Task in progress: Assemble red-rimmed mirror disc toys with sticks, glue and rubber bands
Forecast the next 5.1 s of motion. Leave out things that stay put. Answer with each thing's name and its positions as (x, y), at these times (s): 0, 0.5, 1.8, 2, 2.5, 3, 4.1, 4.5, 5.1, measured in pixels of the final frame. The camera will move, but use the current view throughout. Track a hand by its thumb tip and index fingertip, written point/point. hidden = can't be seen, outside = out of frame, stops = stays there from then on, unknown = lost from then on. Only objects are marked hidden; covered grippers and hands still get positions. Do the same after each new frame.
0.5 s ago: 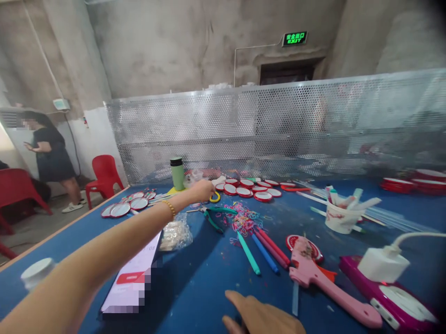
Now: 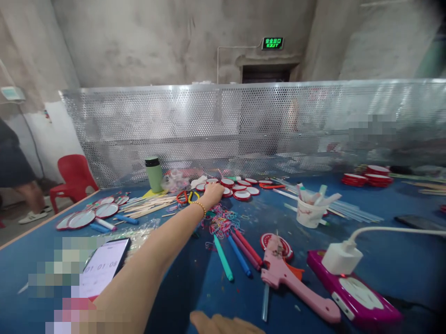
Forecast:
red-rimmed white disc: hidden (211, 191) (199, 285) stops
left hand: (224, 197)/(224, 190) (217, 193)/(217, 193) (191, 320)/(189, 319) (191, 321)/(191, 319) (187, 322)/(189, 319) (191, 330)/(192, 323) (191, 327)/(192, 324) (161, 273)/(174, 270) (172, 280)/(177, 286)

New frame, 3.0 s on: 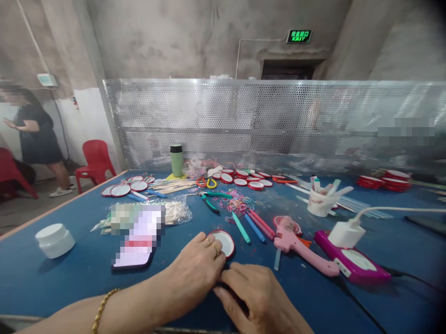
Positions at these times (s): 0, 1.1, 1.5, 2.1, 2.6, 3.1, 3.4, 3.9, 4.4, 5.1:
small red rubber band: hidden hidden hidden hidden hidden (216, 205) (217, 203) (214, 210) (206, 213) (225, 194)
left hand: (222, 269)/(222, 266) (221, 268)/(221, 267) (203, 225)/(211, 226) (208, 235)/(209, 242) (207, 233)/(210, 240) (218, 211)/(221, 215) (219, 209)/(218, 213) (212, 215)/(213, 218) (202, 207)/(202, 210) (213, 225)/(207, 232)
right hand: (221, 284)/(220, 294) (219, 286)/(217, 295) (242, 212)/(243, 220) (231, 213)/(230, 214) (229, 212)/(226, 216) (219, 204)/(216, 205) (218, 204)/(217, 206) (217, 211)/(218, 213) (213, 218)/(212, 222) (228, 203)/(219, 187)

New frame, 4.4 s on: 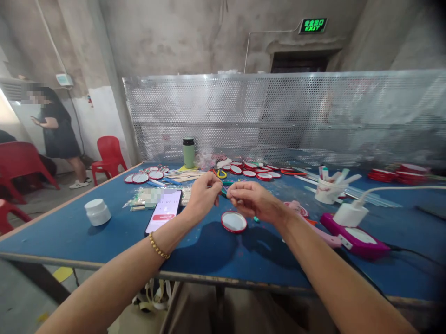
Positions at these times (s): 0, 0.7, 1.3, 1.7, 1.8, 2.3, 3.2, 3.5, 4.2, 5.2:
red-rimmed white disc: (234, 222) (235, 222) (237, 221) (233, 216) (234, 214) (233, 206) (233, 210) (231, 209) (224, 193) (220, 182)
small red rubber band: (225, 190) (242, 175) hidden hidden hidden hidden (230, 207) (229, 205) hidden hidden
left hand: (220, 186)/(221, 188) (228, 205)/(223, 211) (225, 216)/(222, 217) (224, 203)/(224, 204) (227, 199)/(227, 201) (226, 204)/(227, 207) (224, 203)/(231, 204) (225, 200)/(233, 200) (215, 187)/(220, 185) (213, 183)/(213, 178)
right hand: (232, 193)/(231, 197) (245, 181)/(235, 170) (237, 210)/(233, 207) (234, 208)/(230, 207) (234, 206)/(228, 207) (233, 201)/(228, 190) (226, 215)/(229, 202) (227, 206)/(232, 203) (232, 193)/(236, 197) (222, 197)/(221, 202)

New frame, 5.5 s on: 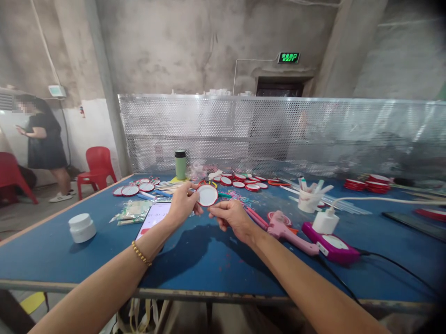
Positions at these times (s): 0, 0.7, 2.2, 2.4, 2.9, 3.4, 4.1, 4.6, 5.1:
red-rimmed white disc: (207, 196) (211, 206) (209, 208) (210, 211) (214, 221) (214, 230) (211, 233) stops
small red rubber band: hidden hidden hidden hidden (221, 203) (216, 209) (213, 205) (211, 201) (219, 199)
left hand: (202, 194)/(201, 190) (205, 200)/(209, 196) (203, 209)/(206, 210) (205, 209)/(207, 210) (211, 214)/(217, 212) (220, 217)/(216, 222) (210, 212)/(209, 217) (205, 200)/(209, 205) (222, 220)/(222, 212)
right hand: (208, 209)/(211, 215) (214, 204)/(217, 208) (230, 214)/(229, 217) (229, 208)/(227, 212) (223, 201)/(222, 206) (217, 208)/(215, 212) (217, 201)/(216, 206) (214, 207)/(216, 210) (217, 197)/(213, 196)

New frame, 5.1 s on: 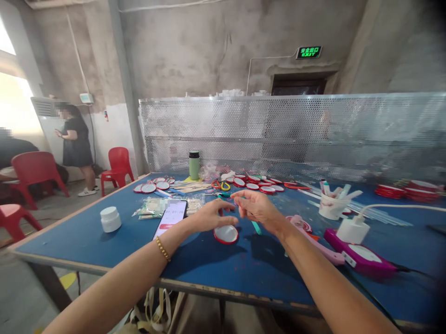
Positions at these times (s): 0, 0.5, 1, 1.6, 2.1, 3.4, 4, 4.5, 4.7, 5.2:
red-rimmed white disc: (226, 234) (226, 232) (231, 227) (232, 211) (232, 210) (227, 219) (228, 207) (221, 199) stops
small red rubber band: (234, 200) (235, 202) (233, 204) (233, 206) (233, 205) (229, 215) (227, 205) (219, 199) stops
left hand: (237, 221)/(237, 213) (224, 247)/(235, 229) (232, 241)/(232, 224) (230, 223)/(234, 195) (234, 223)/(235, 189) (230, 208)/(224, 217) (225, 199)/(223, 207) (217, 195)/(218, 200) stops
right hand: (233, 198)/(228, 197) (231, 205)/(231, 199) (230, 208)/(231, 202) (231, 213)/(230, 202) (231, 208)/(229, 199) (228, 221)/(223, 214) (225, 211)/(229, 217) (225, 205)/(224, 214) stops

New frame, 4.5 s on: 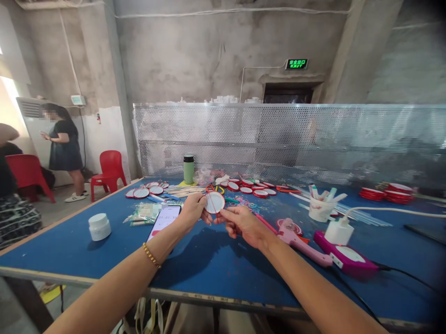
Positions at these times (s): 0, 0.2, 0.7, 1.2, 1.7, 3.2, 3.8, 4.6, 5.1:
red-rimmed white disc: (215, 203) (214, 203) (215, 204) (214, 203) (215, 205) (223, 222) stops
small red rubber band: (213, 203) (212, 203) (213, 204) (212, 203) (213, 205) (221, 222) stops
left hand: (210, 199)/(212, 204) (209, 200)/(211, 204) (209, 201)/(211, 206) (208, 202)/(210, 205) (209, 202)/(211, 206) (218, 215)/(220, 218) (216, 216)/(222, 220) stops
right hand: (218, 209)/(218, 218) (217, 211)/(216, 219) (217, 212)/(215, 218) (218, 212)/(218, 218) (219, 210)/(217, 215) (225, 206)/(220, 209) (223, 210)/(221, 214) stops

